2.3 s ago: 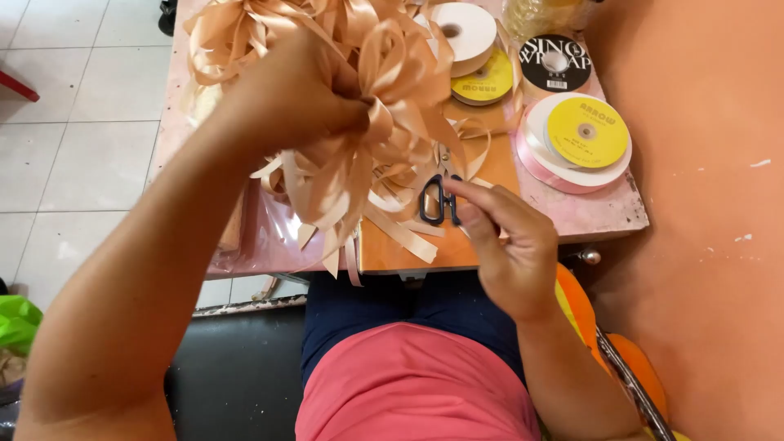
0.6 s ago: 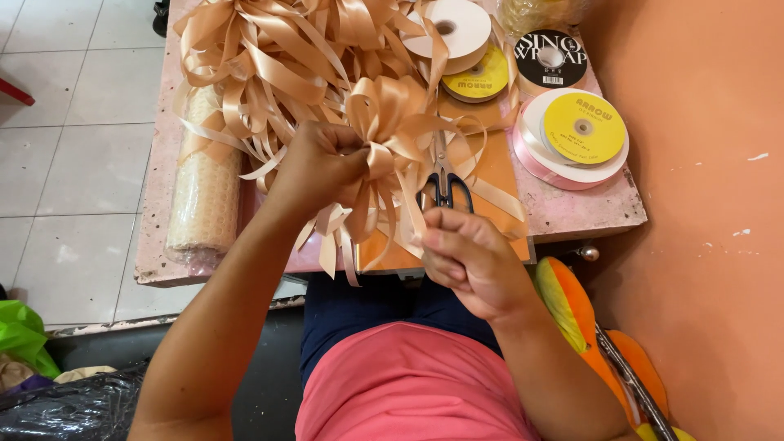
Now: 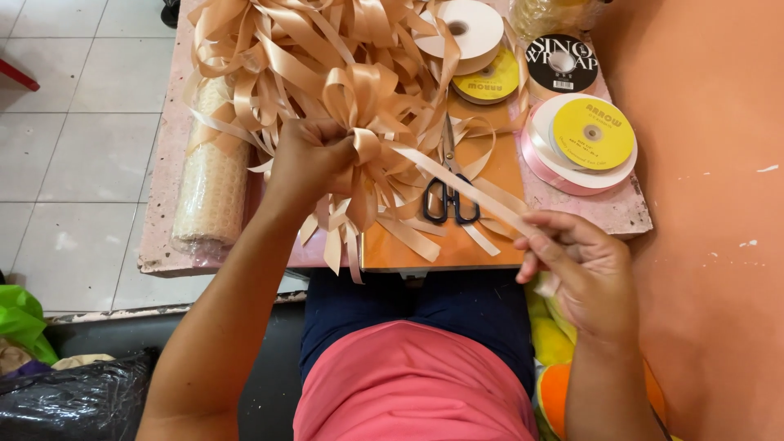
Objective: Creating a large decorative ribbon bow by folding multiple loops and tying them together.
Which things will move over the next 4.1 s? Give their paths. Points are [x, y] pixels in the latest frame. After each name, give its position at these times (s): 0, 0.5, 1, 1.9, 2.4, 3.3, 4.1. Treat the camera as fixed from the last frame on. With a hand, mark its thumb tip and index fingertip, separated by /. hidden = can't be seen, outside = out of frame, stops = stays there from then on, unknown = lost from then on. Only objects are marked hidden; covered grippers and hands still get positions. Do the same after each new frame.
peach satin ribbon bow: [365, 141] [385, 155] [429, 212] [432, 213] [398, 180] [516, 292] [449, 160]
left hand: [354, 141]/[362, 143] [372, 163]/[373, 174] [422, 210]/[420, 218] [428, 206]/[430, 209] [394, 188]/[374, 206] [485, 281]/[467, 303] [417, 178]/[433, 181]
right hand: [536, 241]/[532, 218] [604, 299]/[595, 300] [477, 220]/[471, 210] [436, 233]/[435, 201] [628, 248]/[630, 239] [438, 128]/[444, 149] [460, 219]/[465, 205]

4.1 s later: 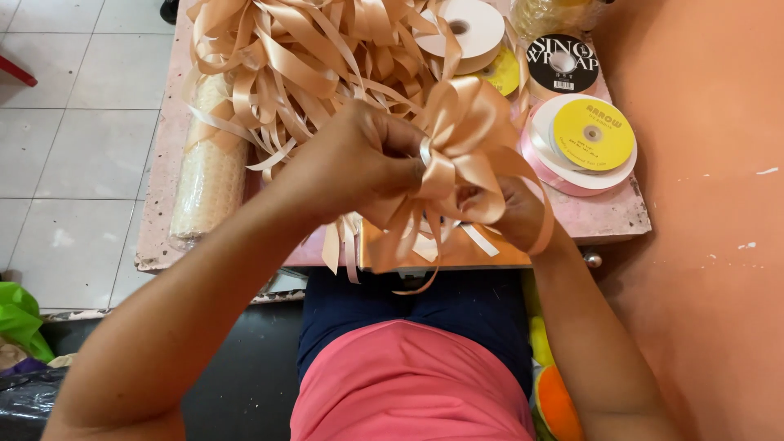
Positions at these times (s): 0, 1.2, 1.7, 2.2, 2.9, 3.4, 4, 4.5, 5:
peach satin ribbon bow: [451, 159] [475, 123] [489, 170] [483, 241] [485, 249] [467, 227] [462, 230] [408, 253] [332, 210]
left hand: [419, 177]/[435, 180] [438, 144]/[456, 158] [461, 184]/[453, 208] [457, 250]/[428, 270] [456, 260]/[467, 257] [445, 234]/[459, 232] [443, 237]/[460, 239] [396, 259]/[406, 256] [330, 214]/[334, 218]
right hand: [461, 219]/[466, 205] [478, 145]/[468, 103] [464, 202]/[460, 192] [496, 241]/[473, 214] [473, 236]/[462, 200] [474, 250]/[468, 204] [474, 249]/[474, 222] [473, 247]/[471, 253] [539, 223]/[538, 239]

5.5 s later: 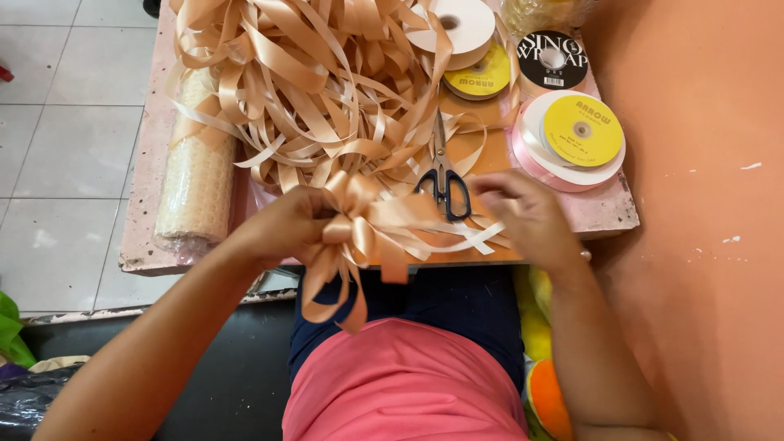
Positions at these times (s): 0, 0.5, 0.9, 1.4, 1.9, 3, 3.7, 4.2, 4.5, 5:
peach satin ribbon bow: [353, 229] [408, 251] [442, 289] [450, 236] [477, 196] [477, 195] [447, 233] [428, 258] [438, 258] [430, 290]
left hand: [345, 230]/[355, 223] [392, 244]/[400, 252] [412, 277]/[430, 290] [376, 206]/[396, 182] [463, 334]/[461, 310] [482, 314]/[465, 282] [420, 222]/[404, 194] [407, 227]/[411, 184] [412, 191]/[424, 200] [376, 201]/[401, 163]
right hand: [492, 199]/[471, 181] [452, 223]/[411, 197] [444, 238]/[417, 222] [441, 263]/[415, 248] [451, 266]/[427, 253] [458, 289]/[437, 275] [451, 292]/[432, 277] [444, 308]/[427, 293] [427, 301]/[405, 280] [414, 315]/[392, 291]

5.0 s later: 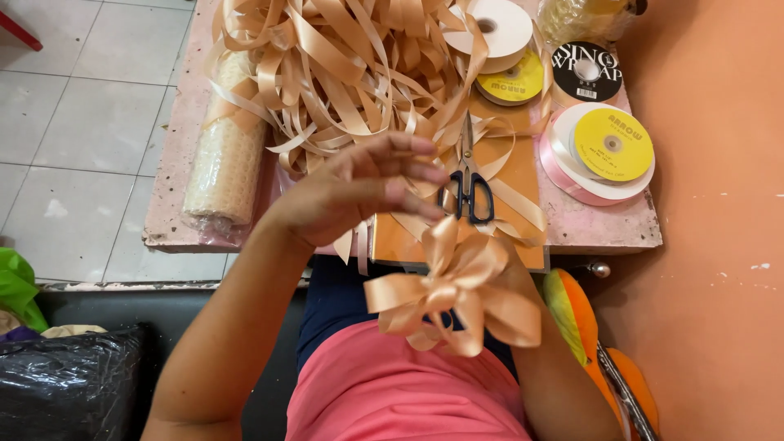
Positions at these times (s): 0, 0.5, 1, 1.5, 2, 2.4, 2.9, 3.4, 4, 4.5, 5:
peach satin ribbon bow: [451, 292] [424, 333] [398, 329] [392, 328] [404, 329] [411, 328] [421, 338] [414, 341] [408, 326] [410, 364] [485, 409]
left hand: [411, 198]/[438, 162] [433, 309]/[491, 257] [423, 303]/[430, 298] [409, 293]/[389, 315] [412, 292]/[403, 323] [415, 289]/[395, 319] [423, 302]/[403, 329] [417, 307]/[397, 331] [391, 303]/[389, 319] [429, 331]/[398, 349] [487, 396]/[484, 390]
right hand: [433, 315]/[412, 289] [437, 295]/[430, 290] [429, 290]/[434, 295] [456, 264]/[471, 257] [437, 272]/[435, 271] [433, 281]/[431, 274] [423, 292]/[442, 304] [419, 300]/[408, 286] [424, 297]/[437, 305] [496, 237]/[495, 262] [448, 235]/[422, 240]

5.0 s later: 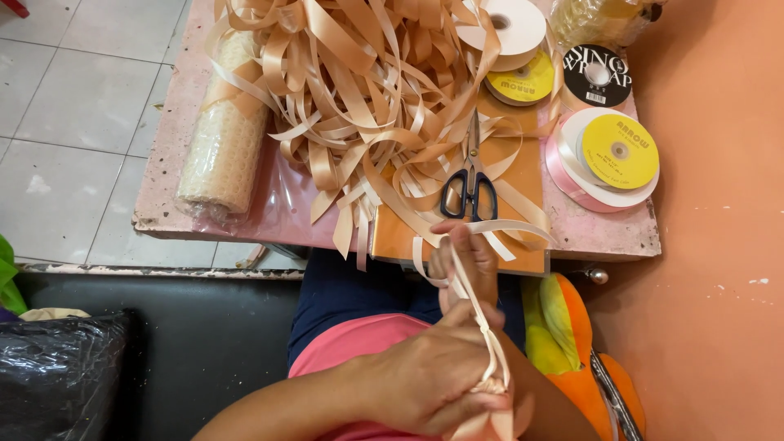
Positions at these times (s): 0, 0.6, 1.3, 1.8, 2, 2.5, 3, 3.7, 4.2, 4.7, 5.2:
peach satin ribbon bow: [490, 410] [411, 271] [461, 298] [456, 328] [445, 345] [445, 355] [458, 329] [468, 343] [463, 359] [450, 321] [450, 304]
left hand: [499, 399]/[493, 391] [423, 259]/[407, 268] [456, 282]/[465, 253] [406, 264]/[402, 308] [399, 280]/[381, 326] [396, 304]/[378, 356] [419, 295]/[440, 254] [453, 296]/[442, 301] [437, 312]/[425, 319] [461, 315]/[461, 313] [436, 299]/[435, 300]
right hand: [455, 231]/[427, 235] [545, 243]/[518, 265] [509, 224]/[475, 217] [505, 258]/[497, 281] [519, 303]/[511, 324] [522, 334]/[507, 354] [522, 275]/[497, 275] [522, 276]/[507, 272] [511, 306]/[506, 324] [471, 313]/[446, 288] [458, 311]/[457, 326]

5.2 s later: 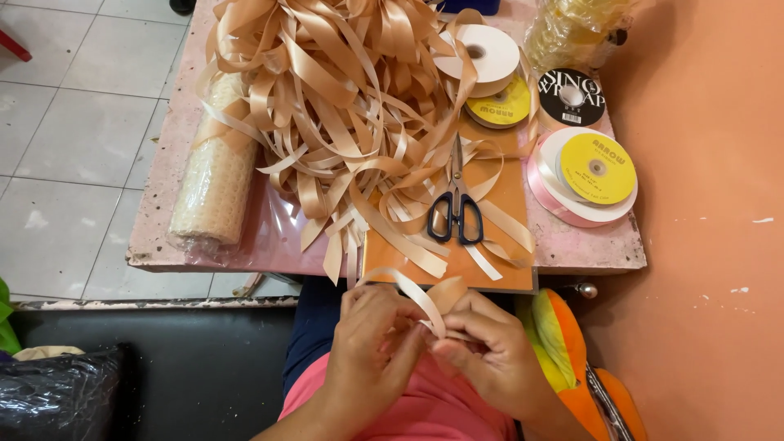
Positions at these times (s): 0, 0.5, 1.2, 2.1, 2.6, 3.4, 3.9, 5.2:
peach satin ribbon bow: [435, 328] [436, 325] [438, 357] [432, 328] [437, 320] [413, 260] [412, 256] [430, 250]
left hand: [421, 324]/[420, 326] [432, 323]/[429, 322] [444, 333]/[426, 288] [353, 314]/[359, 318] [316, 288]/[320, 300] [393, 264]/[402, 236] [420, 271]/[405, 245] [413, 258]/[423, 212]
right hand: [442, 335]/[443, 350] [438, 317]/[434, 313] [443, 330]/[437, 343] [449, 319]/[436, 317] [480, 307]/[506, 296] [496, 225]/[503, 185] [413, 258]/[422, 244] [462, 224]/[463, 205]

